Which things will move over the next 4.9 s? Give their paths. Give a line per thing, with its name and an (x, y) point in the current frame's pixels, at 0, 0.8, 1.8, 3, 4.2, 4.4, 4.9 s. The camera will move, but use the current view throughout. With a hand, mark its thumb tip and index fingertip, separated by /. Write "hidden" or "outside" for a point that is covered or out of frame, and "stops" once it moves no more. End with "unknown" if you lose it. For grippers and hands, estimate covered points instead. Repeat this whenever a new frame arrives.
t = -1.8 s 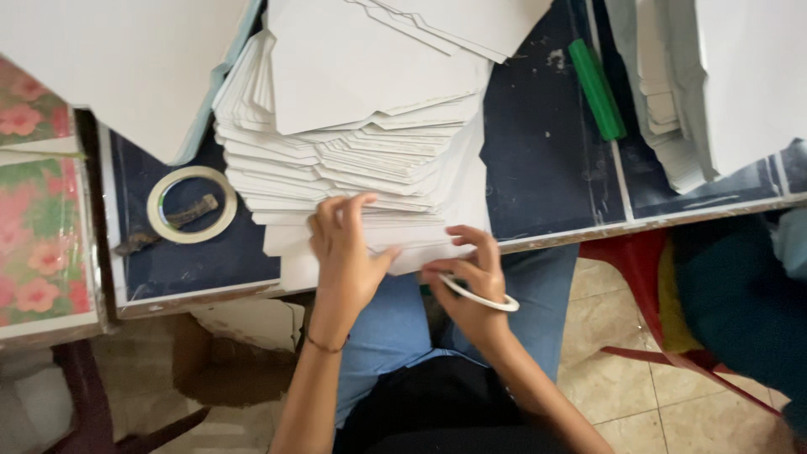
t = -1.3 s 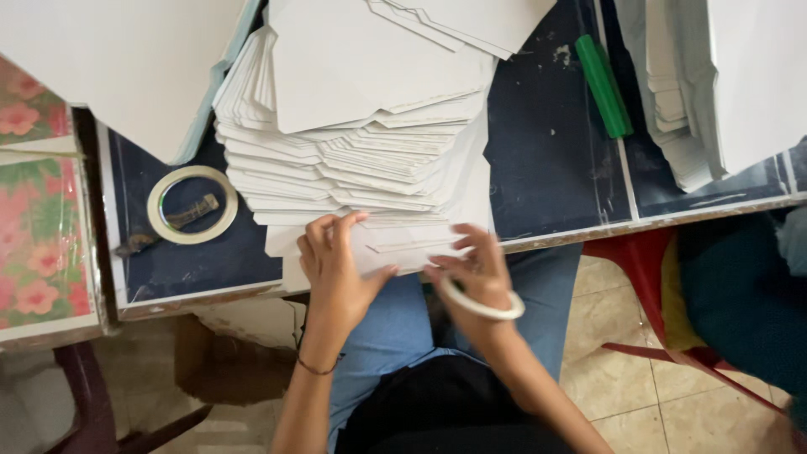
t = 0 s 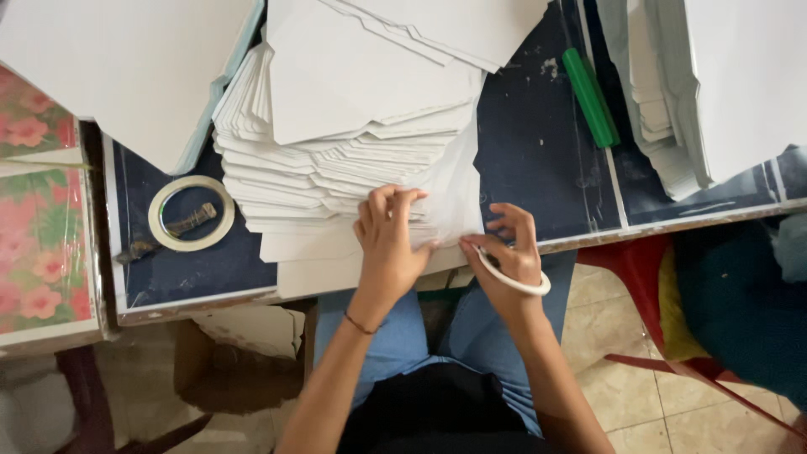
thin white tape roll: (512, 270) (452, 303) (533, 281) (487, 296) (534, 277) (538, 278) (513, 273)
left hand: (436, 249)/(423, 199) (380, 277)/(353, 219) (421, 250)/(429, 236) (405, 251)/(387, 200) (433, 262)/(445, 233) (412, 218)/(427, 219) (443, 252)/(425, 197)
right hand: (466, 239)/(470, 238) (399, 282)/(401, 278) (478, 242)/(488, 247) (433, 272)/(437, 267) (482, 247)/(488, 250) (484, 234)/(491, 235) (466, 244)/(469, 239)

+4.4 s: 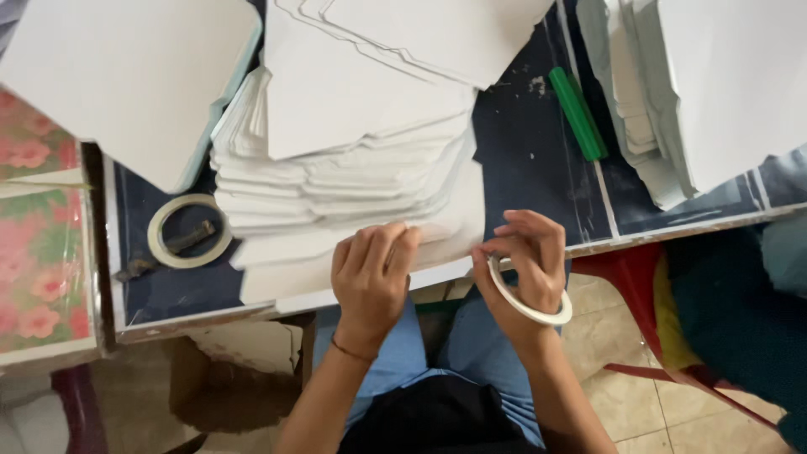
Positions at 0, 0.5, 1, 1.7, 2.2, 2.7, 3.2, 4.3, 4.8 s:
thin white tape roll: (530, 289) (507, 284) (491, 309) (499, 300) (520, 290) (502, 280) (499, 312) (514, 293) (522, 293)
left hand: (407, 232)/(421, 233) (439, 264)/(420, 211) (406, 247)/(385, 204) (380, 297)/(348, 236) (466, 285)/(456, 250) (435, 274)/(416, 221) (440, 264)/(414, 221) (392, 292)/(367, 253) (385, 248)/(400, 234)
right hand: (477, 246)/(483, 248) (461, 256)/(463, 252) (441, 280)/(444, 276) (448, 276)/(453, 275) (470, 263)/(478, 264) (457, 255)/(459, 250) (454, 276)/(457, 278) (466, 270)/(476, 270) (469, 252)/(479, 253)

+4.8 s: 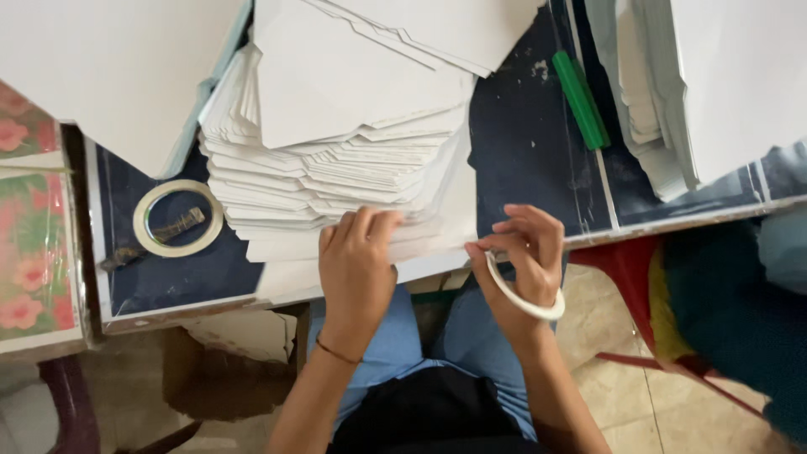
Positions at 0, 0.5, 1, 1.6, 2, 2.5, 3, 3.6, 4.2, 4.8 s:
thin white tape roll: (525, 285) (505, 275) (501, 308) (448, 307) (518, 284) (528, 283) (507, 281) (481, 309) (488, 300) (527, 282)
left hand: (383, 237)/(398, 223) (433, 256)/(417, 203) (425, 245)/(415, 201) (379, 288)/(342, 230) (407, 275)/(368, 214) (397, 222)/(406, 228) (436, 255)/(415, 204) (399, 249)/(376, 198) (376, 288)/(341, 230) (414, 248)/(416, 239)
right hand: (470, 242)/(480, 244) (456, 246)/(466, 242) (452, 272)/(452, 269) (398, 275)/(401, 266) (468, 260)/(476, 262) (474, 236)/(482, 238) (462, 251)/(464, 251) (426, 278)/(431, 272) (435, 272)/(440, 269) (470, 245)/(481, 250)

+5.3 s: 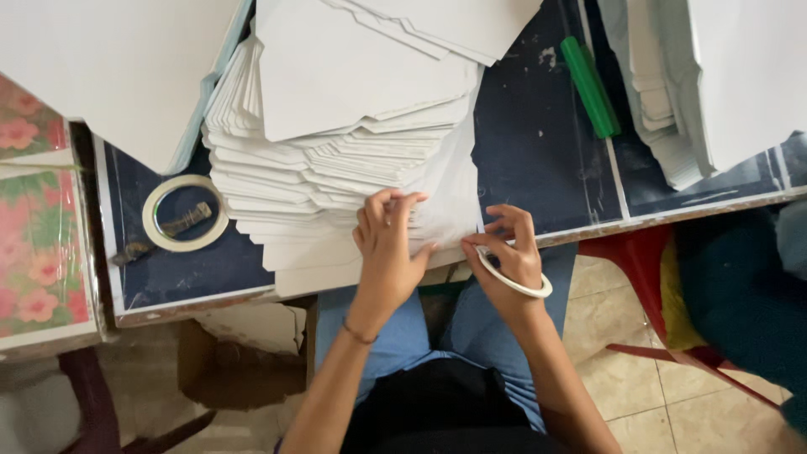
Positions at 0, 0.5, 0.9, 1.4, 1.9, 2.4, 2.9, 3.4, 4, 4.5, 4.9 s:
thin white tape roll: (513, 270) (517, 300) (447, 300) (504, 289) (526, 279) (511, 266) (510, 289) (506, 283) (443, 292) (517, 277) (523, 276)
left hand: (435, 251)/(425, 200) (450, 249)/(426, 197) (376, 278)/(351, 219) (382, 282)/(356, 227) (465, 275)/(455, 235) (435, 260)/(429, 207) (451, 250)/(426, 202) (447, 253)/(415, 199) (372, 279)/(345, 228) (387, 283)/(350, 223) (475, 281)/(458, 240)
right hand: (467, 240)/(470, 240) (470, 262)/(470, 262) (396, 280)/(397, 276) (450, 263)/(457, 261) (473, 248)/(481, 249) (466, 240)/(469, 237) (467, 253)/(467, 257) (465, 248)/(468, 252) (388, 277)/(391, 272) (463, 260)/(474, 258) (471, 250)/(481, 251)

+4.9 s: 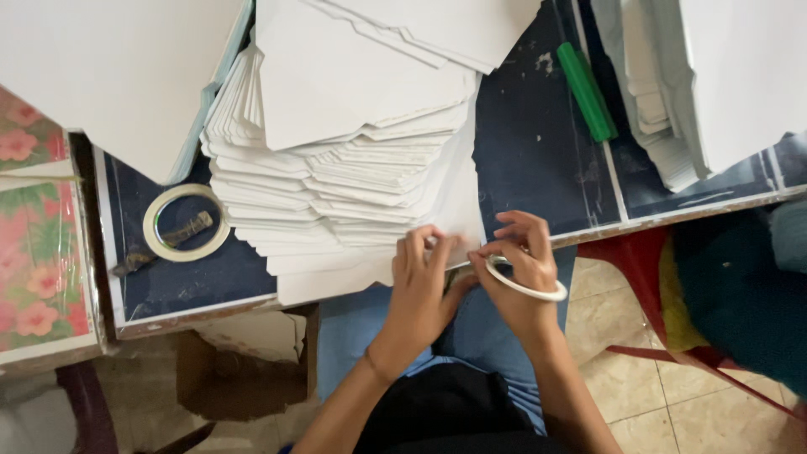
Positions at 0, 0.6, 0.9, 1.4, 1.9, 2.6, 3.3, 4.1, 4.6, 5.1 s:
thin white tape roll: (525, 277) (517, 270) (515, 283) (465, 303) (478, 298) (531, 274) (509, 277) (441, 307) (523, 280) (535, 281)
left hand: (477, 283)/(460, 243) (437, 260)/(427, 203) (453, 253)/(429, 201) (381, 278)/(353, 218) (384, 285)/(349, 230) (397, 246)/(405, 236) (444, 252)/(420, 201) (376, 284)/(338, 231) (407, 279)/(378, 227) (402, 227)/(416, 226)
right hand: (473, 252)/(482, 254) (471, 247)/(472, 243) (471, 249)/(471, 249) (410, 284)/(412, 280) (425, 272)/(429, 270) (474, 241)/(486, 244) (461, 248)/(464, 251) (384, 282)/(386, 279) (471, 254)/(485, 254) (475, 238)/(488, 239)

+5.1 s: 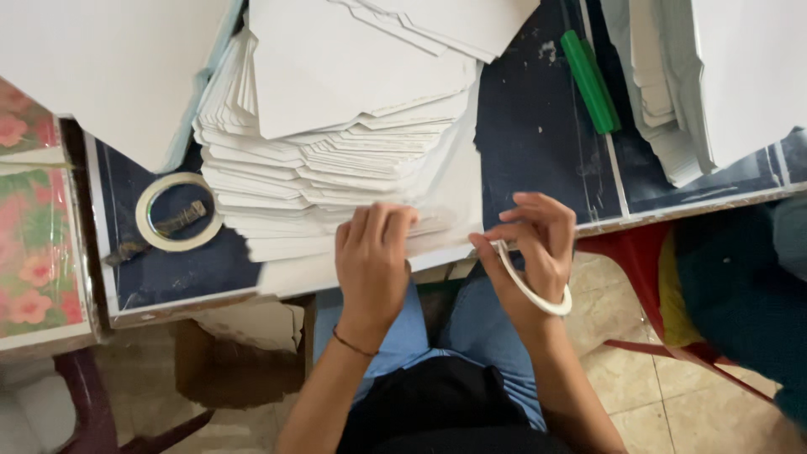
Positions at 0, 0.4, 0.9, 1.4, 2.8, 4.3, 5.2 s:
thin white tape roll: (533, 277) (519, 267) (520, 301) (443, 304) (516, 267) (516, 278) (514, 268)
left hand: (399, 220)/(413, 220) (437, 248)/(424, 197) (443, 240)/(421, 193) (379, 280)/(342, 223) (439, 249)/(422, 208) (409, 271)/(375, 212) (439, 246)/(429, 202)
right hand: (474, 233)/(487, 235) (470, 239)/(475, 236) (476, 260)/(476, 256) (381, 276)/(387, 273) (468, 237)/(471, 234) (464, 253)/(474, 254) (471, 239)/(467, 235)

